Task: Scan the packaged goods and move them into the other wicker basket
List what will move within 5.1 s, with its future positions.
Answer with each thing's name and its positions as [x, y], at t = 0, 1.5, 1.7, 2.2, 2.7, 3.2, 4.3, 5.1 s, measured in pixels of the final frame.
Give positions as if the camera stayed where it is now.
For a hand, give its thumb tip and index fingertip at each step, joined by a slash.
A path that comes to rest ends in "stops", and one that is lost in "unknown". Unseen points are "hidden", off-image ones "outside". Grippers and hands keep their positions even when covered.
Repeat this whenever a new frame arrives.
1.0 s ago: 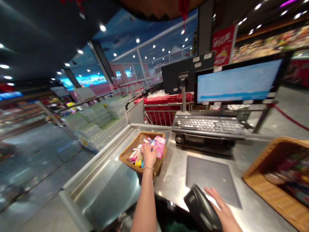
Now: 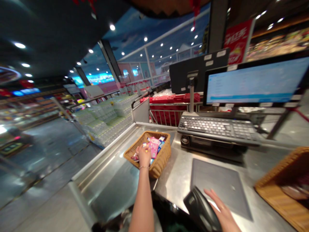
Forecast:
black barcode scanner: [200, 208] [210, 210] [211, 211] [214, 213] [217, 214] [220, 217] [227, 221] [234, 224]
left hand: [148, 148]/[150, 149] [163, 147]/[162, 144] [164, 147]/[163, 144] [169, 147]/[168, 144] [174, 148]/[173, 146] [178, 149]/[177, 146] [190, 151]/[190, 148] [199, 151]/[198, 148]
right hand: [201, 215]/[199, 201] [216, 217]/[209, 202] [213, 219]/[209, 203] [219, 223]/[214, 205] [221, 222]/[216, 205] [224, 225]/[217, 207] outside/[225, 212] outside/[233, 212]

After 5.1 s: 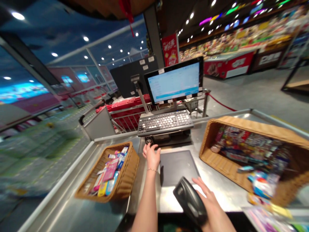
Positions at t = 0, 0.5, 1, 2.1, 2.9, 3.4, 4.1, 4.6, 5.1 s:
black barcode scanner: [190, 200] [192, 200] [194, 200] [200, 201] [207, 204] [215, 206] [221, 208] [229, 212] [235, 213]
left hand: [159, 150]/[158, 146] [164, 150]/[164, 147] [169, 150]/[168, 147] [178, 151]/[177, 147] [187, 152]/[186, 147] [196, 155]/[195, 150] [205, 159]/[204, 154] [212, 162]/[211, 156] [223, 166]/[221, 160]
right hand: [195, 211]/[188, 191] [192, 209]/[187, 189] [195, 210]/[190, 193] [201, 209]/[195, 192] [212, 214]/[203, 194] [219, 216]/[210, 197] [226, 217]/[216, 198] [233, 219]/[224, 202] unknown

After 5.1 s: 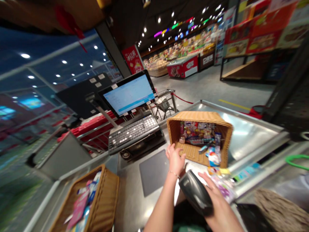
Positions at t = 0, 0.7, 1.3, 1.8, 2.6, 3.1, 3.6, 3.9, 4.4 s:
black barcode scanner: [194, 192] [200, 190] [204, 189] [207, 188] hidden hidden [206, 186] [204, 188] [200, 188]
white and orange candy egg: [212, 157] [212, 157] [212, 157] [212, 157] hidden hidden [210, 158] [200, 157] [190, 154]
left hand: [184, 155]/[183, 151] [195, 155]/[193, 151] [209, 160]/[208, 156] [216, 161]/[219, 159] unknown

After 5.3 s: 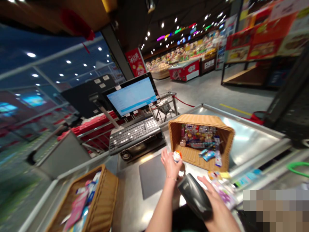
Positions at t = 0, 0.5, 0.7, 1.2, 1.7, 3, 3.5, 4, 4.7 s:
black barcode scanner: [195, 196] [193, 198] [191, 198] [188, 197] [186, 195] hidden [180, 201] [178, 200] [177, 199]
white and orange candy egg: [177, 156] [172, 156] [170, 156] [168, 156] [164, 159] [152, 167] [153, 168] [153, 160] [149, 162]
left hand: [180, 161]/[175, 155] [175, 160]/[171, 155] [173, 161]/[169, 155] [171, 162]/[167, 154] [166, 167]/[166, 152] [148, 176]/[159, 161] [149, 176]/[160, 161] [154, 167]/[153, 153] [153, 162]/[150, 159]
right hand: [196, 201]/[191, 187] [193, 201]/[189, 191] [191, 202]/[186, 192] [190, 202]/[184, 193] [189, 200]/[183, 188] unknown

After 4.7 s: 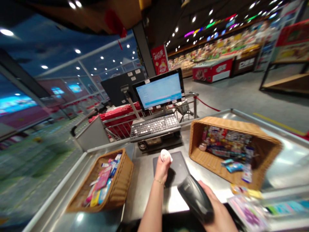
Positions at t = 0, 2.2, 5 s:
black barcode scanner: [195, 198] [190, 200] [183, 208]
white and orange candy egg: [166, 156] [152, 152] [136, 157]
left hand: [170, 157]/[167, 154] [156, 155]/[150, 150] [140, 158]/[133, 155]
right hand: [197, 202]/[189, 190] [192, 211]/[185, 191] [179, 218]/[174, 205]

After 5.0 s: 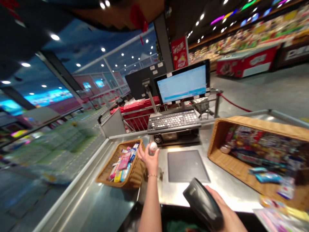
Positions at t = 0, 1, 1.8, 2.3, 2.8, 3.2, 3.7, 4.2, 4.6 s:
black barcode scanner: [202, 202] hidden [181, 201] [180, 201] [179, 201] [179, 200] [181, 200] [184, 201] [186, 201]
white and orange candy egg: [153, 148] [144, 149] [134, 154] [128, 157] [120, 163] hidden hidden hidden hidden
left hand: [156, 149]/[150, 145] [147, 151]/[140, 147] [138, 155]/[131, 153] [131, 158]/[123, 156] [122, 163]/[115, 162] [120, 160]/[113, 158] [132, 155]/[125, 151] [142, 153]/[135, 148] [148, 151]/[142, 146]

